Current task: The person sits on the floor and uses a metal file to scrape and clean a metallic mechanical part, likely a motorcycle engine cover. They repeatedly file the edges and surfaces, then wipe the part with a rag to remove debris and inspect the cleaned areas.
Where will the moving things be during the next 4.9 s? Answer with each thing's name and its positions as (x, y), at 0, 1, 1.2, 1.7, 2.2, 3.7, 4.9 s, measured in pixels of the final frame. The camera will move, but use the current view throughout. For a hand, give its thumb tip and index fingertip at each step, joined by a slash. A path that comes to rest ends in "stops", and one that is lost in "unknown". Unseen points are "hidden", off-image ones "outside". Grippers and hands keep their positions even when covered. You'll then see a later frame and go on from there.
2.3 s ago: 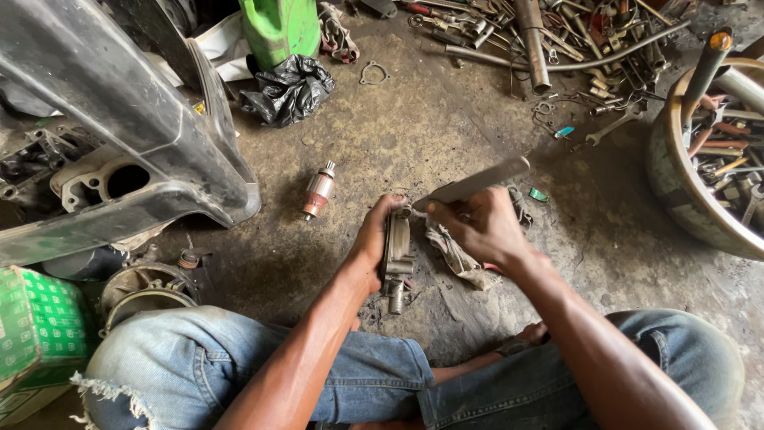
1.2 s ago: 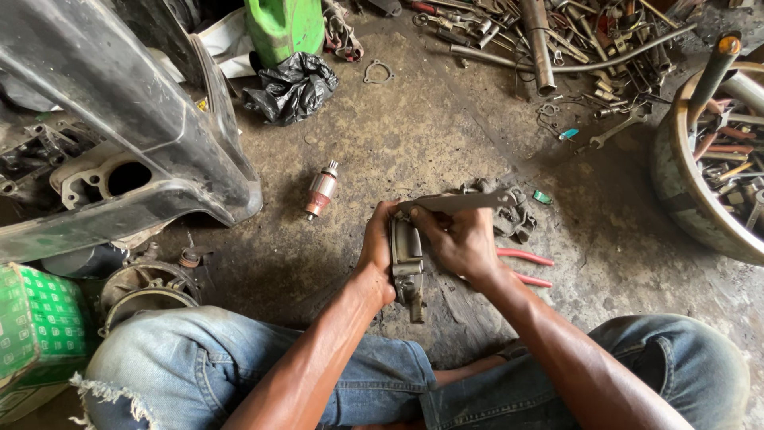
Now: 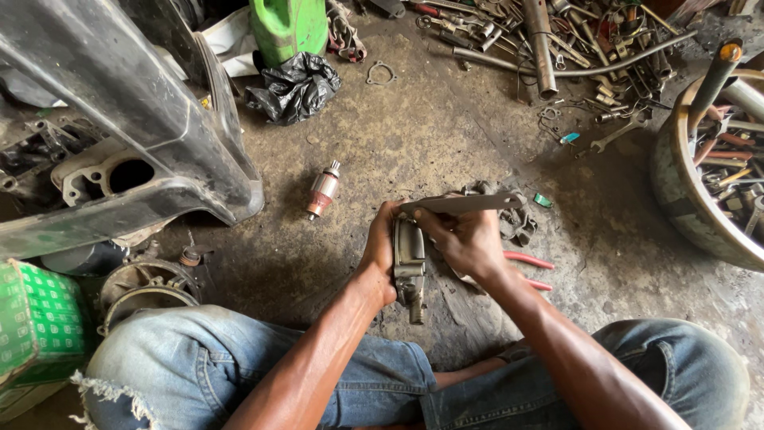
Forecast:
flat metal file blade: (461, 203) (466, 194) (471, 192) (476, 200) (466, 204) (439, 204) (423, 197)
left hand: (398, 205)/(416, 223) (394, 197)/(421, 220) (397, 198)/(424, 217) (394, 198)/(419, 218) (392, 195)/(423, 218) (387, 188)/(413, 232) (380, 199)/(410, 213)
right hand: (424, 216)/(424, 211) (431, 216)/(422, 208) (434, 214)/(426, 215) (433, 205)/(433, 202) (419, 215)/(416, 208) (415, 222)/(413, 214) (402, 238)/(402, 239)

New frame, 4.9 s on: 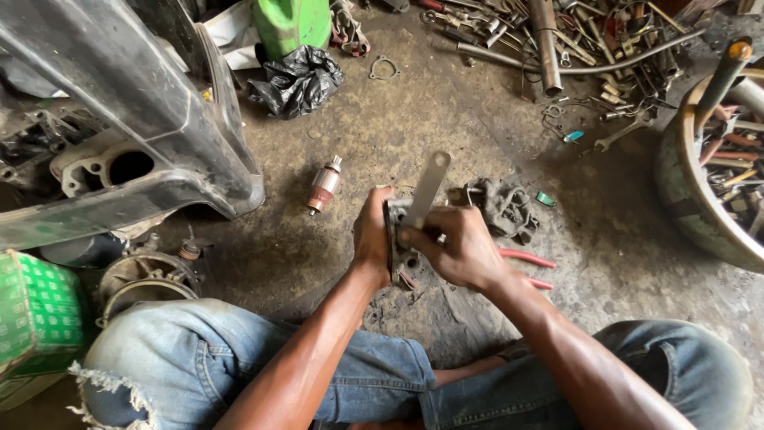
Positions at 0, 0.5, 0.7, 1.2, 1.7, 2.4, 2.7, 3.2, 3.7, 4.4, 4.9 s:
metal engine cover: (401, 240) (400, 236) (398, 235) (402, 236) (396, 230) (387, 219) (384, 215) (384, 214) (386, 212) (383, 208) (383, 207)
flat metal file blade: (426, 191) (439, 209) (438, 214) (439, 211) (445, 209) (453, 201) (460, 197) (467, 197) (465, 203) (459, 209) (452, 205)
left hand: (382, 192)/(413, 207) (392, 184)/(408, 209) (390, 184)/(401, 206) (389, 185)/(423, 222) (378, 184)/(416, 208) (362, 177)/(404, 190) (354, 178)/(399, 178) (350, 182)/(402, 180) (367, 186)/(416, 195) (362, 188)/(388, 188) (363, 193)/(376, 170)
right hand: (404, 232)/(404, 233) (415, 221)/(405, 218) (415, 221)/(407, 217) (414, 220)/(407, 216) (416, 220)/(413, 216) (425, 217)/(419, 213) (414, 217)/(408, 222) (421, 217)/(418, 219) (411, 230)/(406, 203) (414, 229)/(408, 226) (414, 245)/(406, 225)

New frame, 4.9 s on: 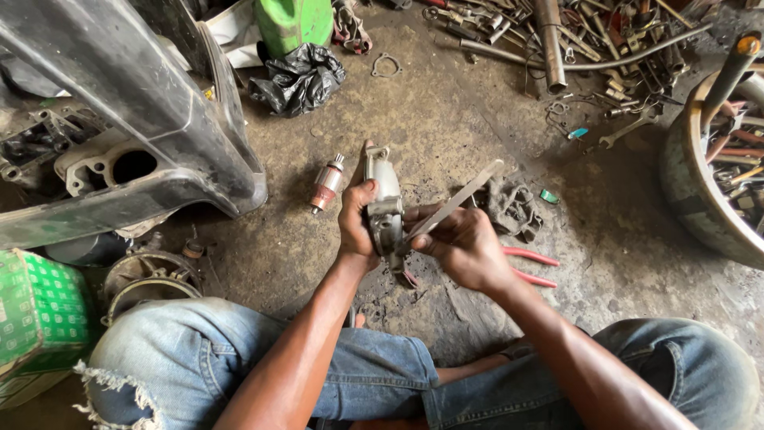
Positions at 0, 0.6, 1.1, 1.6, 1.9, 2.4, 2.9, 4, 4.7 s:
metal engine cover: (384, 205) (385, 205) (380, 205) (381, 203) (376, 206) (393, 219) (396, 225) (402, 234) (402, 236)
flat metal file blade: (454, 203) (443, 202) (450, 195) (449, 205) (467, 198) (452, 213) (469, 189) (449, 198) (453, 188)
left hand: (365, 191)/(377, 169) (377, 191)/(359, 135) (369, 191)/(351, 138) (368, 193)/(353, 146) (364, 179)/(370, 170) (375, 186)/(383, 183) (378, 187)/(386, 190) (393, 193)/(399, 202) (385, 198)/(394, 202)
right hand: (415, 244)/(408, 223) (412, 247)/(403, 229) (426, 243)/(407, 226) (417, 248)/(405, 223) (421, 224)/(415, 224) (416, 219)/(412, 215) (432, 215)/(423, 208) (423, 218)/(419, 211) (415, 218)/(413, 212)

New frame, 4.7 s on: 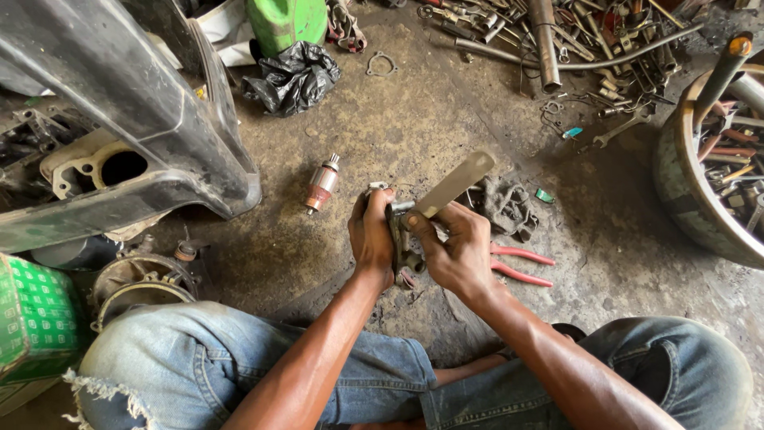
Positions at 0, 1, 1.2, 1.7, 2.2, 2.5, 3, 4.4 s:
metal engine cover: (400, 234) (403, 239) (404, 239) (403, 241) (405, 239) (390, 230) (388, 227) (381, 223)
flat metal file blade: (451, 186) (462, 189) (453, 194) (449, 188) (449, 190) (457, 191) (454, 191) (496, 250)
left hand: (383, 196)/(392, 200) (381, 192)/(407, 203) (376, 196)/(410, 208) (382, 192)/(410, 206) (382, 193)/(412, 210) (363, 195)/(383, 204) (363, 201)/(348, 180) (360, 181)/(373, 185)
right hand: (413, 217)/(411, 210) (417, 216)/(416, 211) (415, 218)/(411, 210) (414, 222)/(411, 212) (419, 223)/(416, 217) (411, 211)/(407, 209) (405, 227)/(404, 223) (499, 247)/(502, 246)

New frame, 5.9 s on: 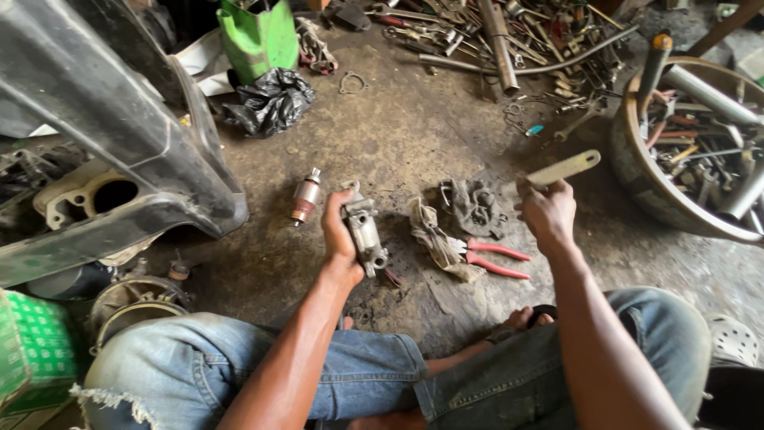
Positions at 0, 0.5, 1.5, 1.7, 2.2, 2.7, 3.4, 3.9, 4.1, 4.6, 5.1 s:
metal engine cover: (364, 235) (380, 240) (381, 239) (378, 237) (373, 233) (373, 233) (366, 226) (371, 232) (366, 228) stops
flat metal file blade: (552, 173) (435, 191) (437, 207) (434, 202) (449, 188) (437, 220) (445, 192) (431, 215) (431, 214) (439, 213) (421, 221)
left hand: (350, 194)/(365, 204) (362, 199)/(373, 210) (372, 200)/(371, 203) (381, 209)/(373, 207) (378, 206)/(371, 208) (373, 200)/(369, 203) (373, 201)/(367, 203) (371, 203)/(368, 203) (377, 204)/(368, 208) (373, 207)/(362, 192) (374, 207)/(339, 168)
right hand: (522, 179)/(527, 183) (402, 207)/(401, 201) (409, 212)/(402, 207) (421, 209)/(412, 210) (426, 214)/(420, 211) (409, 218)/(405, 214) (429, 216)/(420, 212) (408, 220)/(404, 213) (409, 224)/(403, 221) (421, 224)/(410, 218) (405, 224)/(396, 224)

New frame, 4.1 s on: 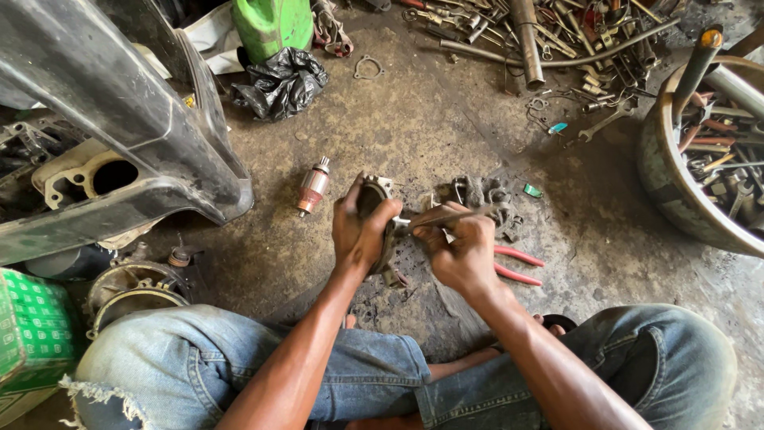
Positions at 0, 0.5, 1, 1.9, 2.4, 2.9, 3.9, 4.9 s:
metal engine cover: (381, 225) (379, 219) (378, 220) (372, 218) (371, 217) (354, 197) (370, 226) (392, 246)
flat metal file blade: (451, 215) (460, 215) (441, 223) (451, 219) (418, 239) (469, 197) (476, 200) (441, 211)
left hand: (394, 202)/(384, 204) (391, 204)/(379, 186) (391, 205)/(356, 160) (384, 206)/(350, 155) (382, 200)/(351, 151) (371, 196)/(316, 127) (354, 182)/(371, 187) (382, 199)/(393, 211)
right hand: (427, 224)/(420, 220) (440, 225)/(429, 218) (423, 225)/(415, 225) (431, 242)/(420, 237) (419, 255)/(403, 254) (439, 214)/(432, 214) (429, 213)/(425, 204) (418, 214)/(412, 210)

